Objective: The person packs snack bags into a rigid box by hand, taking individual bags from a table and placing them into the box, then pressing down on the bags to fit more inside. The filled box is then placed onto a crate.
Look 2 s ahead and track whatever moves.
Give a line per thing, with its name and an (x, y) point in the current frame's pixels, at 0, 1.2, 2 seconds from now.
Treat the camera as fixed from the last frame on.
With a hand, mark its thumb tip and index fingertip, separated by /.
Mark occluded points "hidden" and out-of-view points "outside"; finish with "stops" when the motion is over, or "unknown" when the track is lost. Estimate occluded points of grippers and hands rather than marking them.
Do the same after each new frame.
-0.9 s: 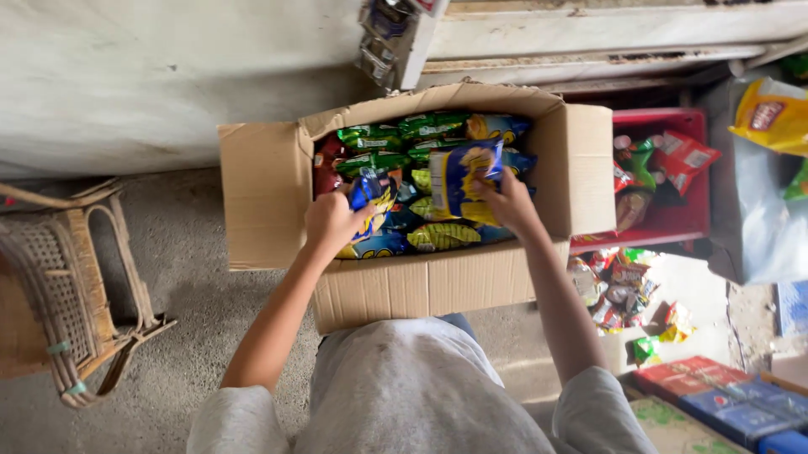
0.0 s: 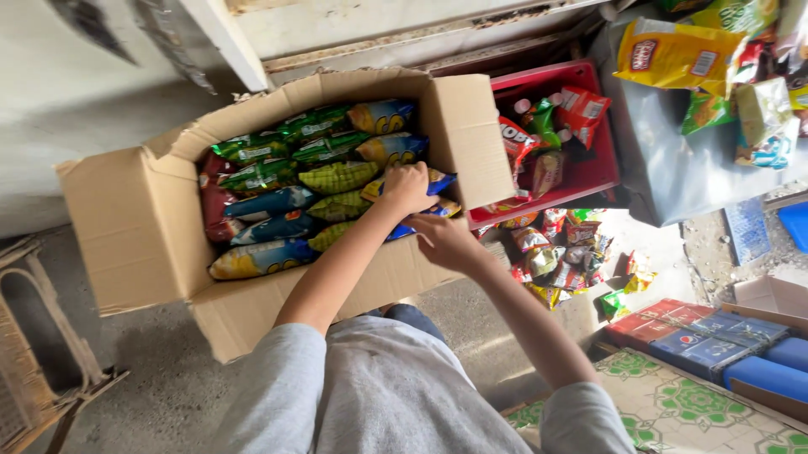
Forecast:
blue and yellow snack bag: (420, 218) (344, 246) (371, 243)
blue and yellow snack bag: (408, 184) (339, 209) (335, 234)
left hand: (436, 201)/(417, 170) (389, 241)/(356, 196) (393, 262)/(365, 211)
right hand: (424, 238)/(406, 220) (467, 318)/(464, 303) (435, 407)/(438, 389)

